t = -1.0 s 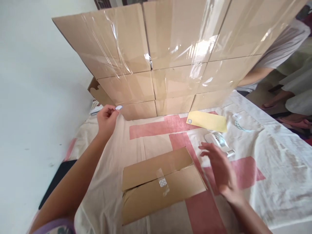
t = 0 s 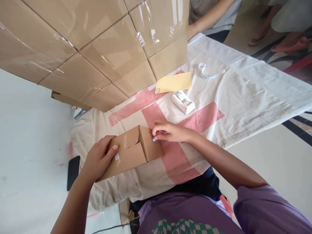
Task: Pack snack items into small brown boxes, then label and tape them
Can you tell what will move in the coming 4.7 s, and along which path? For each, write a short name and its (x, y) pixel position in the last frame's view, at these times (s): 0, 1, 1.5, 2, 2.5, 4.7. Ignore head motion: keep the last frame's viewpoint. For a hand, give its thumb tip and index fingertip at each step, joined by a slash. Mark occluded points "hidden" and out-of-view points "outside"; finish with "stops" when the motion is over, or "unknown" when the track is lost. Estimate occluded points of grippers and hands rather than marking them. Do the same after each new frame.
small brown cardboard box with patterned tape: (131, 151) (131, 156) (119, 177) outside (304, 103) hidden
small brown cardboard box: (68, 101) (68, 101) (68, 101) (68, 101) (68, 101) (25, 108)
small white label sticker: (154, 138) (156, 148) hidden hidden hidden hidden
right hand: (154, 139)/(156, 139) (153, 152)/(141, 138) (148, 202)/(136, 163) outside (267, 135)/outside (59, 119)/(50, 113)

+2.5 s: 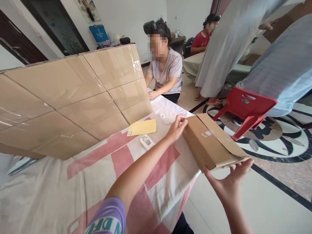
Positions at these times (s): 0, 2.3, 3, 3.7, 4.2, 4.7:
small brown cardboard box: (19, 152) outside outside outside (20, 233) (57, 205)
white snack packet: (22, 164) hidden hidden (39, 183) hidden hidden
right hand: (202, 168)/(252, 158) outside outside (14, 192)/(18, 196) (70, 183)/(70, 185) (101, 177)/(98, 157)

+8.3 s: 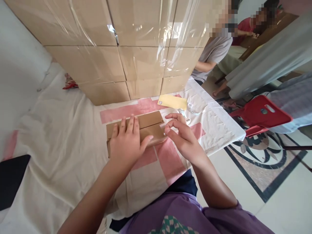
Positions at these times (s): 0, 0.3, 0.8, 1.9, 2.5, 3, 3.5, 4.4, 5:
small brown cardboard box: (136, 133) (129, 134) (131, 138) (134, 136) (144, 136) (155, 135) stops
strip of green-patterned white tape: (193, 109) (193, 109) (193, 109) (193, 109) (193, 109) (199, 111) (201, 114) (185, 116) (183, 116)
short piece of clear tape: (163, 127) (133, 125) (127, 127) (134, 130) (148, 129) (161, 127) stops
left hand: (147, 132)/(137, 116) (150, 132)/(136, 120) (131, 131)/(136, 122) (131, 131)/(141, 128) (133, 141)/(149, 139) (195, 148)/(200, 149) (199, 118)/(201, 107) (178, 105)/(186, 102) (176, 107)/(184, 106)
right hand: (165, 128)/(167, 134) (146, 124)/(149, 133) (144, 124)/(144, 133) (144, 131)/(150, 138) (200, 129)/(196, 128) (204, 113)/(204, 115) (202, 117)/(203, 115) (191, 124)/(192, 122) (190, 124)/(192, 123)

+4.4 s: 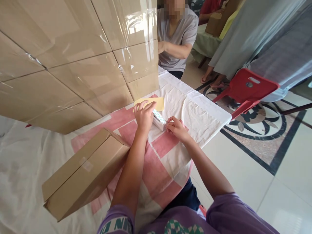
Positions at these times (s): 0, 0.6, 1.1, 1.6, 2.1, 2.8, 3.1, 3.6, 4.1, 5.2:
small brown cardboard box: (85, 174) (85, 174) (85, 174) (85, 174) (85, 174) (85, 174) (85, 174) (85, 174) (85, 174) (76, 172)
strip of green-patterned white tape: (159, 118) (159, 118) (159, 117) (166, 120) (173, 131) (171, 100) (167, 98) hidden hidden hidden
left hand: (149, 109)/(156, 103) (150, 111)/(158, 107) (149, 110)/(156, 104) (157, 121)/(162, 123) (169, 130)/(172, 129) (171, 101)/(168, 98) (172, 99)/(169, 96) (168, 95)/(169, 94) (114, 189)/(117, 190) (79, 156)/(80, 161)
right hand: (166, 126)/(168, 123) (167, 126)/(169, 123) (168, 126)/(171, 124) (173, 122)/(172, 118) (181, 119)/(181, 115) (181, 117)/(183, 116) (181, 118)/(182, 116) (175, 123)/(178, 115) (122, 187)/(107, 174) (99, 148)/(87, 134)

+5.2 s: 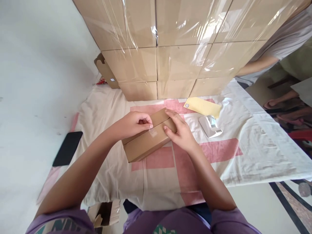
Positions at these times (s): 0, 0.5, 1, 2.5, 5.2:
small brown cardboard box: (149, 136) (150, 137) (151, 137) (156, 157) hidden
small white label sticker: (113, 80) (113, 80) (113, 80) (113, 80) (106, 72)
short piece of clear tape: (153, 133) (153, 133) (153, 133) (156, 155) hidden
left hand: (153, 126)/(150, 130) (154, 129)/(150, 132) (156, 130)/(150, 131) (159, 151)/(158, 141) (109, 72)/(109, 74)
right hand: (165, 127)/(163, 111) (165, 128)/(164, 112) (166, 128)/(164, 112) (178, 172)/(179, 137) unknown

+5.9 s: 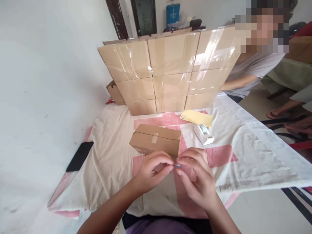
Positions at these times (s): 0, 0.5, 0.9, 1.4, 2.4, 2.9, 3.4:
small brown cardboard box: (156, 141) (161, 143) (162, 143) (155, 143) (268, 134) (231, 97) (223, 92)
small white label sticker: (177, 165) (193, 154) (187, 151) (181, 157) (222, 115) (232, 104) hidden
left hand: (173, 167)/(175, 167) (150, 134)/(149, 125) (149, 136)/(150, 126) (138, 135)/(136, 127) (225, 117)/(221, 110) unknown
right hand: (179, 166)/(176, 164) (182, 154)/(181, 155) (175, 155)/(176, 157) (169, 161)/(170, 143) (244, 155)/(284, 145) (224, 107)/(236, 96) (211, 97)/(221, 87)

